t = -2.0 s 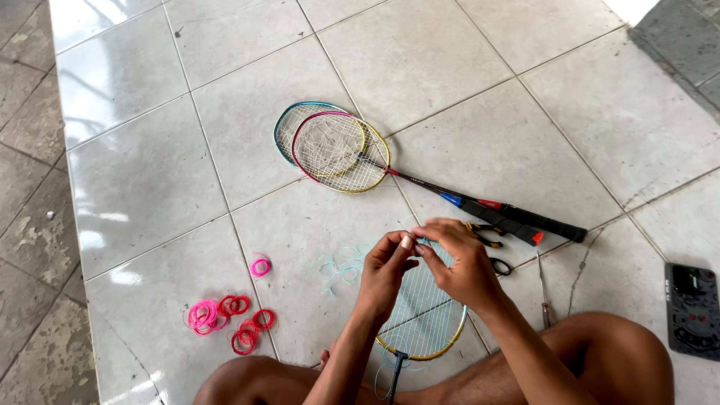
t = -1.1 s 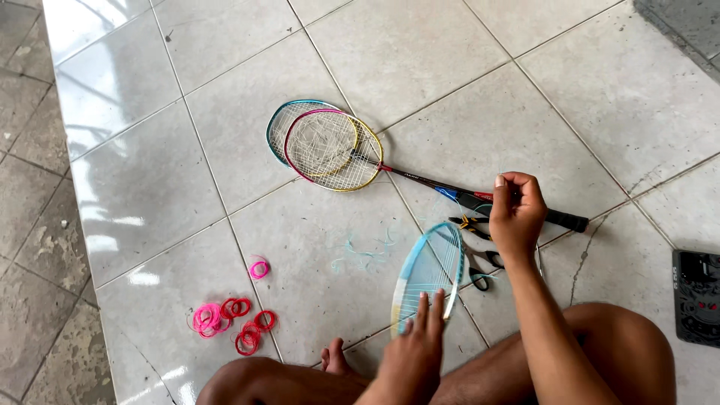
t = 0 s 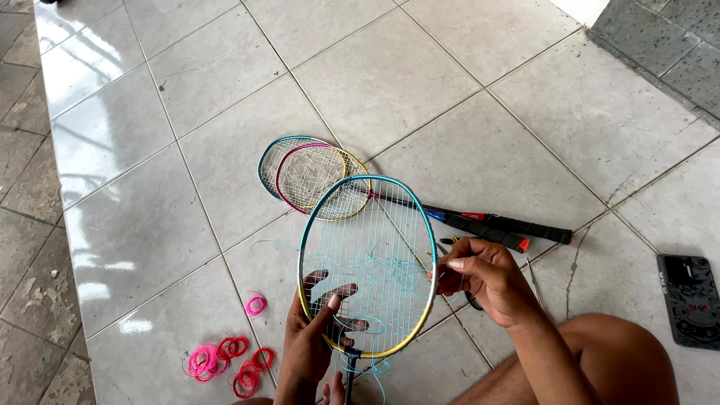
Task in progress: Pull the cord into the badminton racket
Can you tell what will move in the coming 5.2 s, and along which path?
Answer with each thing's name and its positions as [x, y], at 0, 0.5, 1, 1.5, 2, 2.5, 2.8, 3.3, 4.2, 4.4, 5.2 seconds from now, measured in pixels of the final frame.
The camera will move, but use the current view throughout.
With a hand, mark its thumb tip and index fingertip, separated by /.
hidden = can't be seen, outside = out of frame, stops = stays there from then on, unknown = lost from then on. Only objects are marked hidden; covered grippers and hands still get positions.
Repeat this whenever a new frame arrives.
teal and yellow badminton racket with blue strings: [368, 268] [370, 270] [371, 270] [381, 275] [374, 295] [386, 312] [394, 320] [407, 342] [435, 351] [444, 355] [446, 362]
light blue racket cord: [433, 270] [438, 270] [438, 270] [430, 274] [414, 284] [416, 289] [420, 288] [424, 286] stops
left hand: [336, 299]/[327, 279] [338, 300]/[330, 278] [339, 300]/[330, 285] [342, 297]/[346, 291] [345, 314]/[326, 319] [358, 343]/[335, 305] [371, 348]/[346, 318] [380, 368]/[355, 342] [413, 369]/[381, 348] [416, 369]/[384, 349] [419, 373]/[387, 354]
right hand: [452, 263]/[448, 267] [458, 266]/[458, 272] [448, 275]/[446, 274] [440, 275]/[435, 259] [421, 282]/[422, 268] [433, 289]/[421, 260] [428, 295]/[420, 264] [432, 285]/[421, 257] [436, 279]/[422, 253] [441, 282]/[425, 255] [436, 286]/[422, 260]

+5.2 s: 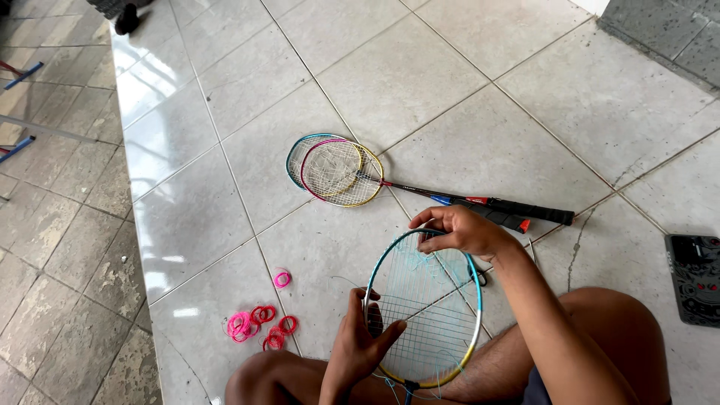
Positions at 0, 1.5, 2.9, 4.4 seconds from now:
teal and yellow badminton racket with blue strings: [423, 309] [416, 336] [393, 288] [396, 281]
light blue racket cord: [416, 254] hidden [372, 274] [363, 270]
left hand: [404, 322]/[378, 306] [386, 319]/[384, 298] [355, 293]/[356, 277] [366, 288]/[376, 270]
right hand: [421, 251]/[411, 231] [392, 301]/[374, 287] [372, 274]/[373, 272] [367, 270]/[378, 270]

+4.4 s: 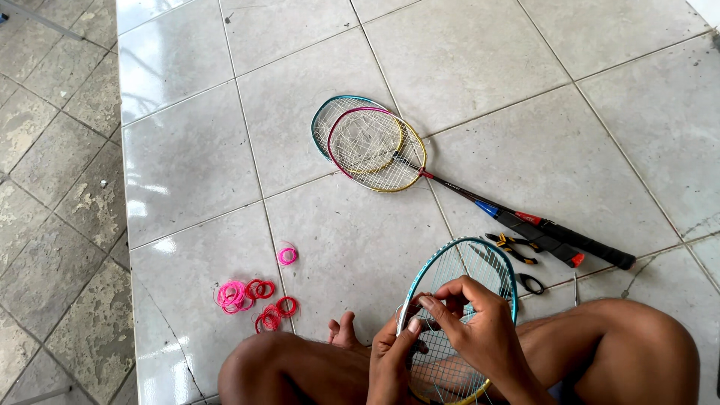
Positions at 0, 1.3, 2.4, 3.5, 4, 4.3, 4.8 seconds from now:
teal and yellow badminton racket with blue strings: [457, 322] [456, 323] [389, 292] [399, 297] [409, 304] [407, 304] [411, 308]
light blue racket cord: [419, 299] [413, 311] [480, 298] [483, 306] [499, 313] [490, 308] [485, 307]
left hand: [417, 322]/[428, 297] [414, 324]/[394, 287] [338, 231]/[336, 255] [353, 234]/[348, 258] [365, 240]/[359, 261] [366, 244]/[368, 253] [372, 249]/[376, 252]
right hand: [425, 301]/[436, 303] [428, 302]/[436, 288] [556, 251]/[551, 256] [476, 305]/[472, 302] [471, 315]/[466, 288] [460, 301]/[460, 282] [458, 304]/[458, 278]

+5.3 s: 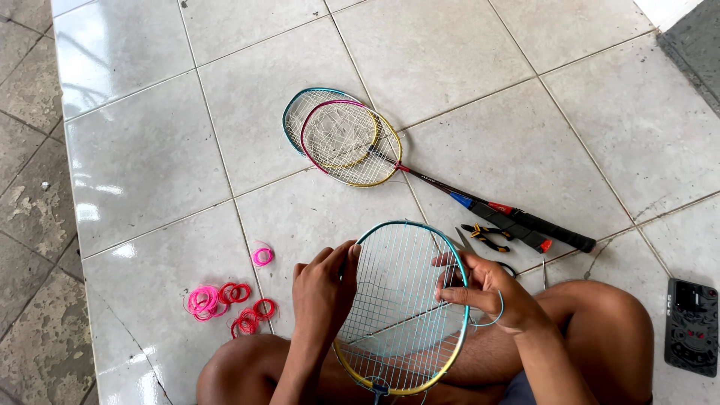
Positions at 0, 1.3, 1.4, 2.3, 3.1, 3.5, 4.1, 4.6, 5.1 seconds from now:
teal and yellow badminton racket with blue strings: [401, 308] [411, 310] [414, 312] [427, 317] [436, 321] [432, 325] [437, 326] [436, 328] [442, 328]
light blue racket cord: [478, 313] [428, 294] [429, 295] [430, 298] [423, 301] [411, 287] stops
left hand: [355, 250]/[360, 248] [380, 252]/[384, 247] [382, 254]/[386, 250] [397, 258]/[402, 253] [408, 263]/[408, 249] [403, 273]/[409, 270] [407, 278]/[413, 284] [409, 284]/[424, 270] [396, 289]/[416, 280]
right hand: [443, 294]/[433, 265] [434, 256]/[432, 232] [435, 257]/[431, 231] [429, 254]/[424, 229] [426, 266]/[415, 245] [418, 270]/[402, 246] [418, 276]/[404, 258] [422, 283]/[405, 261] [425, 283]/[402, 254]

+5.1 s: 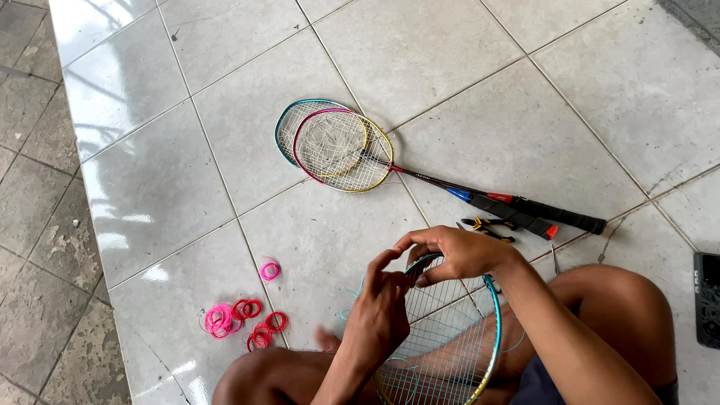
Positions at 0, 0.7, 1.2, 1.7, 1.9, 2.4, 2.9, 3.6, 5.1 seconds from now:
teal and yellow badminton racket with blue strings: [439, 332] [432, 330] [436, 316] [429, 311] [426, 309] [432, 311] [420, 308] [364, 301] [319, 304]
light blue racket cord: [407, 288] [382, 294] [403, 272] [396, 282] [391, 289] [390, 288] [400, 284] [427, 278] [427, 244]
left hand: [390, 296]/[408, 285] [358, 277]/[372, 272] [387, 292]/[392, 274] [385, 297]/[385, 285] [380, 297]/[384, 285] [389, 303]/[391, 291] [395, 295]/[403, 289] [311, 236]/[307, 261] [252, 258]/[256, 275]
right hand: [417, 287]/[393, 260] [392, 288]/[394, 290] [405, 266]/[404, 275] [402, 281]/[400, 281] [398, 287]/[394, 283] [399, 289]/[395, 285] [405, 284]/[403, 280] [442, 258]/[450, 268] [529, 181]/[527, 181]

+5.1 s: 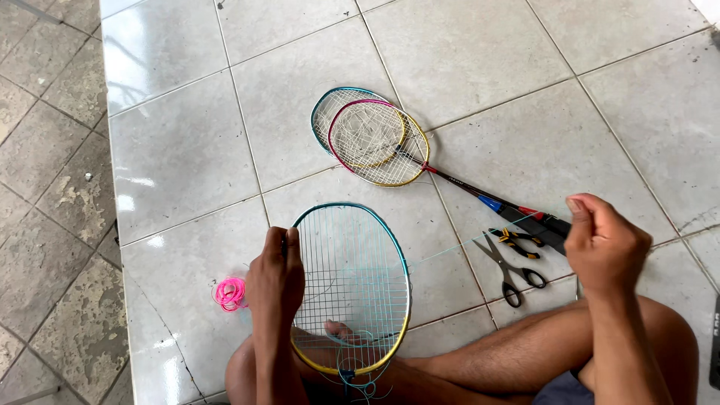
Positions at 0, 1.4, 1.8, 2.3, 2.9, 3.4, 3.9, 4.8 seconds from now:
teal and yellow badminton racket with blue strings: [349, 289] [375, 293] [377, 294] [361, 292] [369, 296] [362, 294] [337, 294] [367, 299]
light blue racket cord: [461, 246] [435, 280] [439, 289] [485, 235] [437, 281] [411, 288] [480, 266] [432, 289]
left hand: [290, 233]/[289, 251] [322, 231]/[317, 247] [325, 233]/[321, 246] [302, 233]/[299, 248] [315, 236]/[311, 251] [305, 236]/[302, 252] [276, 238]/[275, 258] [313, 237]/[308, 255]
right hand: [580, 198]/[577, 198] [444, 288]/[437, 266] [447, 290]/[479, 301] [517, 225]/[519, 239] [448, 280]/[444, 277] [465, 267]/[457, 233] [527, 230]/[515, 223] [441, 287]/[476, 300]

